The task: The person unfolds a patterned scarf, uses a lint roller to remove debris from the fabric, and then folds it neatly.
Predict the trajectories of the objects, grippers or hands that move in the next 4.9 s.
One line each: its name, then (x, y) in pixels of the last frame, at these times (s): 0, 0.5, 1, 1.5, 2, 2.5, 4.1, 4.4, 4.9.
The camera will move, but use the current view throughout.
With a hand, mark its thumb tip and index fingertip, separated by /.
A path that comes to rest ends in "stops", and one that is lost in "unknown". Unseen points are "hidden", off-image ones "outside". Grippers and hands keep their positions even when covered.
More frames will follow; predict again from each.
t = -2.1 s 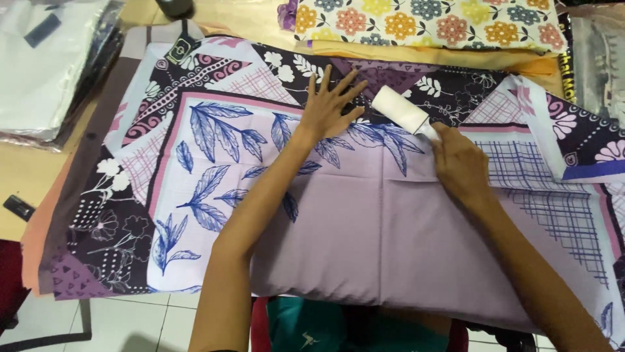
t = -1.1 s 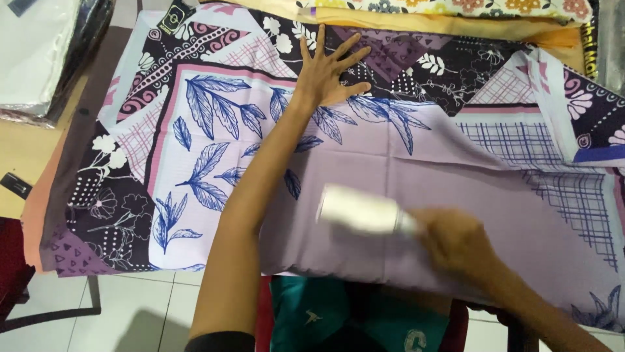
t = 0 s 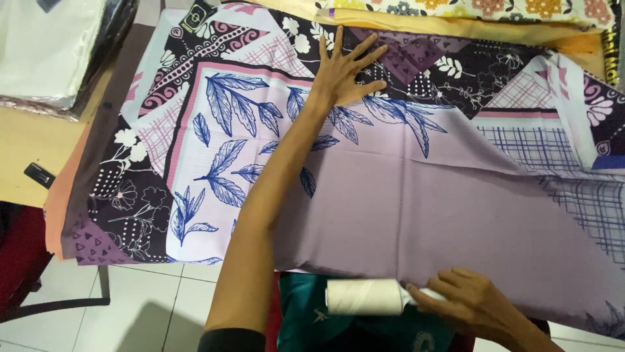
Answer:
white lint roller: (366, 297) (340, 127) (331, 225) (447, 125) (530, 37) (585, 21) hidden (443, 47) (457, 46)
left hand: (386, 84)/(386, 41) (315, 93)/(304, 51) (317, 96)/(305, 51) (377, 87)/(368, 48) (412, 99)/(398, 43) (388, 43)/(383, 24) (372, 34)/(375, 24) (411, 75)/(399, 49) (413, 78)/(397, 42)
right hand: (427, 298)/(409, 288) (382, 154)/(378, 134) (380, 247)/(369, 227) (473, 179)/(469, 159) (539, 76)/(547, 65) (576, 66)/(594, 61) unknown

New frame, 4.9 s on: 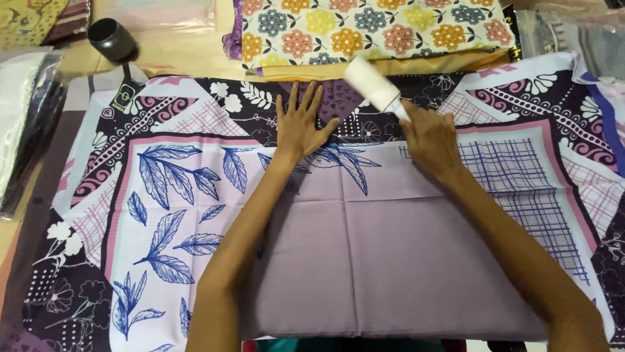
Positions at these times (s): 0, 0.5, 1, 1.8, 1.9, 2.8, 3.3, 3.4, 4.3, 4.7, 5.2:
white lint roller: (374, 85) (395, 103) (401, 92) (492, 86) (499, 80) (477, 150) (503, 165) (523, 168) (527, 191) (383, 217) (524, 212)
left hand: (341, 120)/(321, 88) (345, 122)/(331, 85) (349, 128)/(334, 91) (349, 127)/(333, 91) (349, 126)/(334, 90) (349, 141)/(349, 115) (356, 150)/(348, 114) stops
right hand: (400, 122)/(401, 105) (425, 133)/(423, 121) (426, 130)/(426, 116) (487, 127)/(499, 112) (492, 130)/(502, 117) (474, 198)/(484, 182) (498, 216)/(506, 203) (512, 219)/(525, 205) (516, 241)/(529, 227) (404, 276)/(408, 249) (516, 270)/(530, 251)

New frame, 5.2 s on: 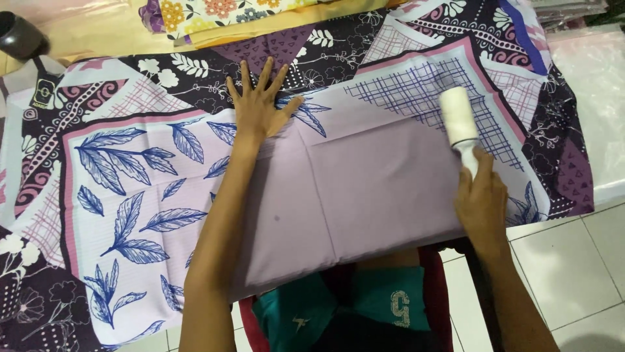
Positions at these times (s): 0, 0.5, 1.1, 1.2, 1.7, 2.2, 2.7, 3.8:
white lint roller: (459, 118) (407, 159) (348, 215) (357, 212) (475, 169) (397, 218) (481, 205) (494, 247)
left hand: (302, 97)/(285, 61) (303, 96)/(285, 60) (302, 96)/(283, 61) (302, 96)/(283, 61) (301, 96)/(282, 61) (301, 95)/(283, 61) (301, 95)/(283, 60) (322, 89)/(299, 46)
right hand: (461, 171)/(470, 152) (428, 213)/(433, 188) (385, 268)/(384, 241) (390, 267)/(389, 242) (484, 228)/(491, 209) (424, 279)/(425, 256) (485, 272)/(492, 254) (474, 284)/(468, 277)

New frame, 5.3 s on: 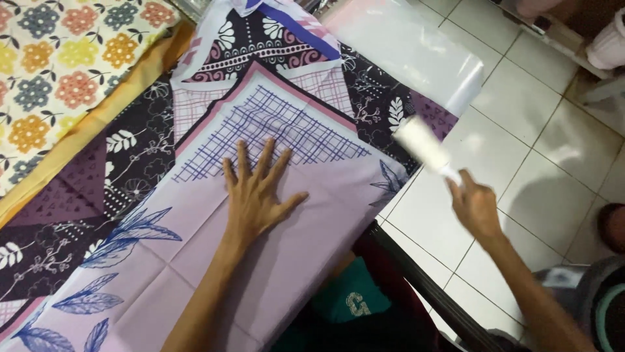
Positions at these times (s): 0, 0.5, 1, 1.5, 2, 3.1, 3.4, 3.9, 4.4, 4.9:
white lint roller: (424, 145) (433, 138) (368, 169) (379, 124) (385, 95) (296, 109) (316, 75) (249, 93) (243, 44) (230, 38)
left hand: (307, 196)/(290, 150) (306, 195)/(290, 149) (306, 196)/(289, 148) (305, 197)/(287, 149) (305, 198)/(286, 149) (307, 196)/(272, 144) (305, 198)/(271, 145) (304, 198)/(270, 147) (238, 120)/(205, 93) (202, 84)/(178, 62)
right hand: (446, 182)/(455, 179) (457, 173)/(459, 175) (402, 197)/(410, 189) (405, 167)/(415, 157) (406, 128)/(421, 127) (337, 137)/(346, 132) (339, 103)/(355, 103) (289, 113)/(299, 108) (276, 76)/(289, 76) (259, 63)/(275, 60)

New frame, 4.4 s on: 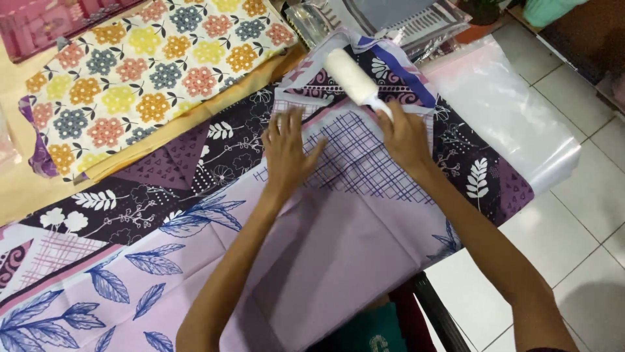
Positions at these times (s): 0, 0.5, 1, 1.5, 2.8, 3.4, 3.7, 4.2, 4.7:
white lint roller: (353, 77) (337, 68) (351, 44) (376, 27) (420, 54) (431, 103) (426, 126) (465, 115) (493, 149)
left hand: (328, 141)/(306, 111) (303, 102)/(287, 78) (307, 102)/(288, 79) (306, 102)/(290, 79) (314, 108)/(288, 79) (341, 148)/(323, 113) stops
right hand: (375, 112)/(383, 114) (357, 95)/(371, 95) (376, 66)/(388, 73) (399, 55)/(407, 66) (435, 92)/(443, 97) (445, 140)/(456, 147) (446, 157)/(460, 162) (483, 152)/(494, 152) (515, 190)/(526, 186)

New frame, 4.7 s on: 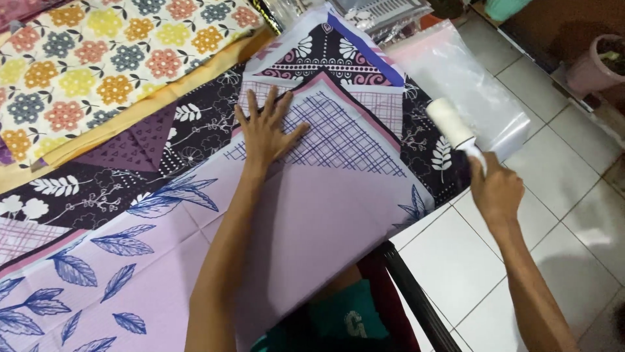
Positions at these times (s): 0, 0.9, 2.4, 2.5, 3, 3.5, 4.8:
white lint roller: (451, 124) (424, 108) (398, 208) (368, 222) (438, 171) (372, 209) (284, 279)
left hand: (307, 127)/(289, 90) (309, 125)/(292, 93) (373, 154)/(366, 115) (355, 171)/(350, 130) (353, 177)/(346, 133) (352, 174)/(345, 133) (237, 290)/(225, 255)
right hand: (471, 161)/(481, 157) (443, 139)/(459, 145) (429, 255)/(430, 245) (406, 261)/(406, 250) (459, 215)/(457, 219) (398, 260)/(401, 247) (325, 325)/(322, 308)

